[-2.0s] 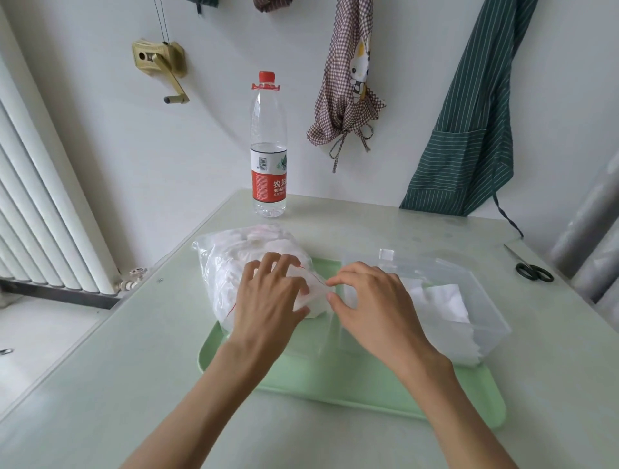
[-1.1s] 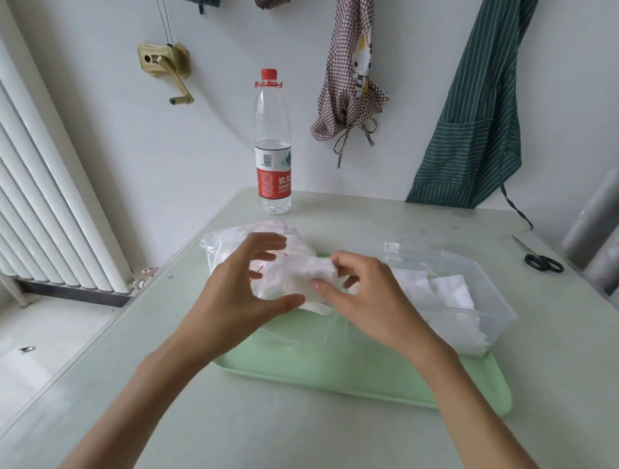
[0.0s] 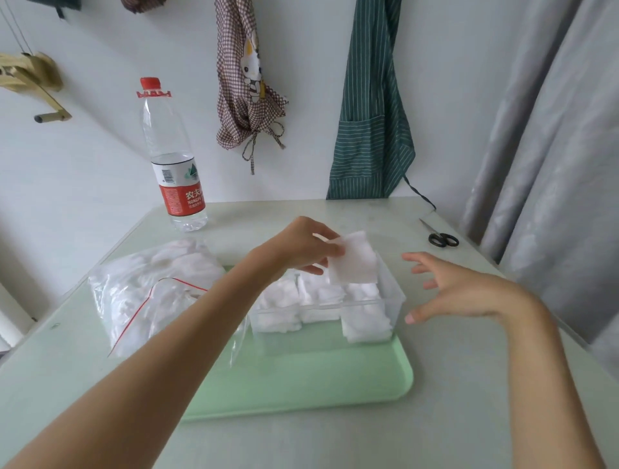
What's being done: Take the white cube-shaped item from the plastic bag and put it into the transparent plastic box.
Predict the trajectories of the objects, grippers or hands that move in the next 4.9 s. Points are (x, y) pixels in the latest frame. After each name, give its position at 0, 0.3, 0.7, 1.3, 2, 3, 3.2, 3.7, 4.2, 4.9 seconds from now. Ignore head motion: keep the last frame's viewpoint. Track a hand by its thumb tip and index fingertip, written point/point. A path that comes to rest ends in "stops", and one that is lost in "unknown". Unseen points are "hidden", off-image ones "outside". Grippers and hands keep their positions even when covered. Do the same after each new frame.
white cotton pad stack: (352, 258) (367, 298) (367, 305) (368, 316) hidden hidden hidden (365, 316) stops
white cotton pad stack: hidden hidden hidden hidden (212, 346) (231, 305) (252, 290) (308, 224) (360, 274) (361, 282)
left hand: (343, 249)/(342, 244) (354, 286)/(354, 282) (368, 309)/(375, 289) (371, 324)/(383, 302) (201, 334)/(215, 329) (217, 311)/(238, 307) (236, 284)/(249, 288) (293, 217)/(296, 213) (349, 260)/(350, 259) (349, 296)/(369, 273)
right hand: (402, 324)/(393, 259) (389, 336)/(371, 280) (391, 340)/(372, 286) (382, 326)/(372, 303) (270, 287)/(258, 271) (233, 283)/(230, 266) (253, 270)/(254, 262) (384, 244)/(364, 227) (396, 321)/(375, 281) (372, 322)/(363, 261)

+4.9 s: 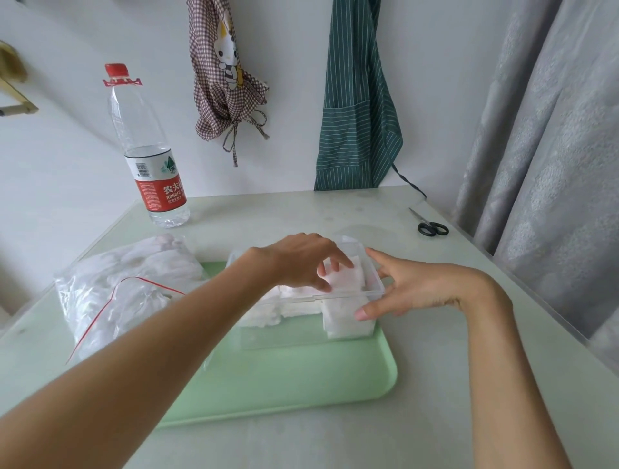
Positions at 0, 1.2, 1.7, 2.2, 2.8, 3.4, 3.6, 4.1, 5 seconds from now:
clear zip bag of cotton pads: (128, 292) (128, 292) (128, 292) (123, 292) (121, 290) (131, 292) (127, 296) (126, 293) (113, 299)
white cotton pad stack: hidden hidden hidden hidden hidden hidden hidden (148, 329) (121, 284)
left hand: (332, 290)/(353, 265) (289, 284)/(307, 289) (131, 310)/(100, 282) (78, 280)/(90, 298) (109, 302)/(97, 310) (102, 300)/(79, 290) (101, 296)/(99, 288) (125, 334)/(123, 295) (106, 257)/(133, 263)
right hand: (352, 317)/(345, 252) (347, 296)/(356, 244) (208, 302)/(192, 277) (150, 341)/(140, 326) (150, 324)/(151, 314) (151, 346)/(162, 343) (134, 331)/(149, 327) (131, 336)/(131, 319) (130, 266)/(137, 252)

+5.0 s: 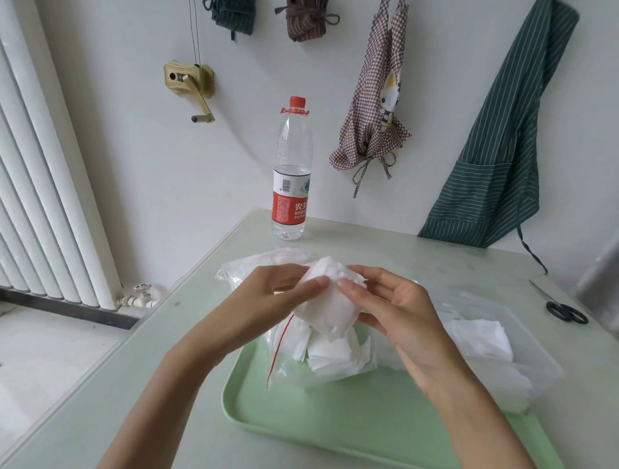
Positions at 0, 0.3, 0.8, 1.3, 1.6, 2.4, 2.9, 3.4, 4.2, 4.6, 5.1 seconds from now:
white cotton pad stack: (327, 298) (340, 279) (409, 249) (402, 260) (364, 243) (354, 249) (376, 254) (441, 336) (444, 379) (450, 382) (449, 383)
thin white cotton pad stack: hidden hidden hidden (421, 260) (434, 281) (399, 323) (402, 330) stops
left hand: (328, 272)/(340, 282) (346, 272)/(350, 271) (401, 252)/(421, 252) (409, 255)/(389, 275) (360, 239)/(339, 267) (352, 242)/(328, 267) (366, 249)/(367, 241) (451, 323)/(447, 322) (441, 349)/(435, 362) (456, 344)/(451, 367) (423, 291)/(438, 297)
right hand: (340, 284)/(336, 271) (357, 266)/(382, 267) (400, 256)/(402, 252) (406, 272)/(399, 272) (438, 285)/(438, 270) (403, 309)/(385, 309) (425, 302)/(417, 294) (503, 342)/(503, 315) (504, 352)/(500, 327) (505, 355)/(497, 330) (512, 324)/(523, 295)

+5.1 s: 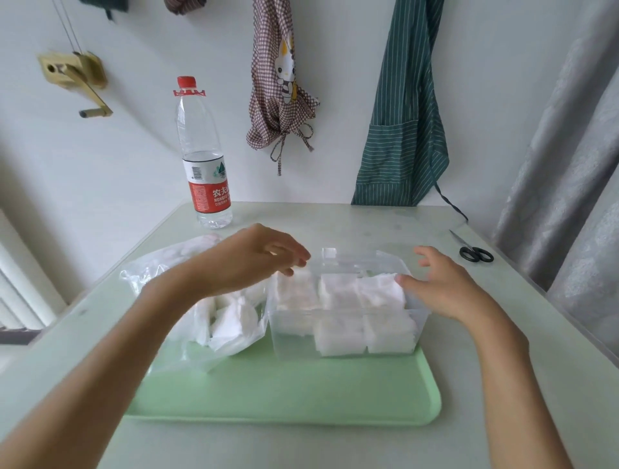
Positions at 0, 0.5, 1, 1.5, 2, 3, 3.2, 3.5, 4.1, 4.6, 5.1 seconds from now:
clear zip bag of cotton pads: (198, 300) (194, 281) (190, 293) (183, 291) (189, 281) stops
white cotton pad stack: (233, 324) (233, 324) (223, 336) (221, 283) (265, 258) (350, 303) (345, 309) (343, 319) (339, 332) (339, 329) (341, 334)
left hand: (296, 258)/(315, 261) (205, 282)/(215, 279) (202, 285)/(212, 276) (202, 282)/(206, 278) (258, 263)/(267, 245) (336, 300)/(339, 290) (336, 308)/(339, 302) (338, 311)/(343, 294) (345, 337)/(355, 333) (334, 321)/(322, 320) (331, 282)/(315, 295)
right hand: (396, 274)/(412, 245) (231, 314)/(237, 318) (229, 346)/(223, 332) (228, 272)/(228, 256) (274, 252)/(282, 237) (353, 305)/(357, 291) (358, 300)/(349, 294) (412, 273)/(400, 263) (421, 301)/(402, 268) (415, 302)/(412, 269) (409, 292)/(408, 260)

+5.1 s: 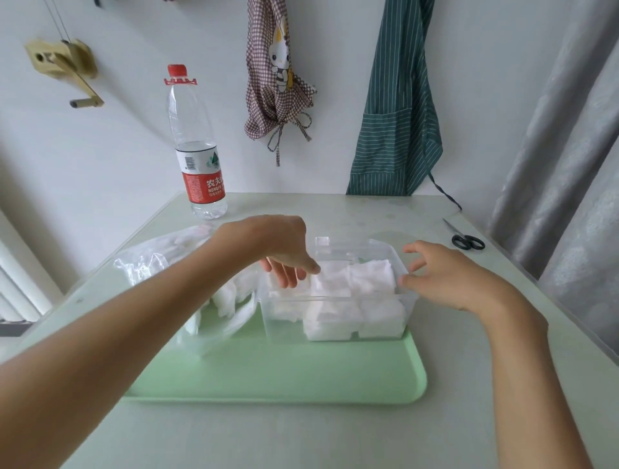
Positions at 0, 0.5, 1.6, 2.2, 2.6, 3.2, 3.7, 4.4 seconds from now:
clear zip bag of cotton pads: (184, 271) (184, 271) (171, 276) (181, 266) (181, 266) (181, 266) (181, 266) (168, 268)
thin white cotton pad stack: (240, 317) (240, 317) (213, 285) (337, 263) (340, 284) (338, 305) hidden hidden
left hand: (321, 267)/(304, 281) (195, 303)/(199, 256) (178, 261)/(190, 246) (326, 256)/(322, 254) (329, 290)/(327, 290) (322, 300)/(333, 306) (190, 296)/(168, 281) (160, 268)/(174, 278)
right hand: (397, 276)/(397, 246) (250, 288)/(241, 284) (214, 285)/(213, 294) (341, 267)/(347, 252) (349, 291)/(355, 276) (380, 287)/(340, 301) (279, 262)/(258, 260) (182, 267)/(194, 266)

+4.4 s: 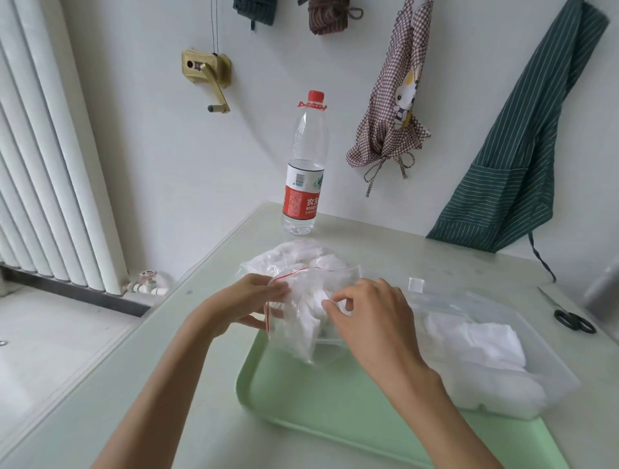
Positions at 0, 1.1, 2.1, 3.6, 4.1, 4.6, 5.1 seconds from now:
clear zip bag of cotton pads: (300, 285) (306, 294) (316, 308) stops
white cotton pad stack: hidden (342, 322) (384, 272) (436, 350) (437, 368) (436, 379) (434, 379)
left hand: (291, 283)/(297, 295) (339, 308)/(321, 270) (353, 245)/(344, 235) (426, 335)/(421, 322) (423, 347)/(424, 333) (409, 337)/(416, 370) (406, 296)/(424, 298)
right hand: (323, 290)/(327, 290) (327, 309)/(341, 334) (400, 267)/(386, 265) (442, 345)/(438, 331) (505, 320)/(501, 314) (534, 330)/(519, 316) (519, 321)/(508, 303)

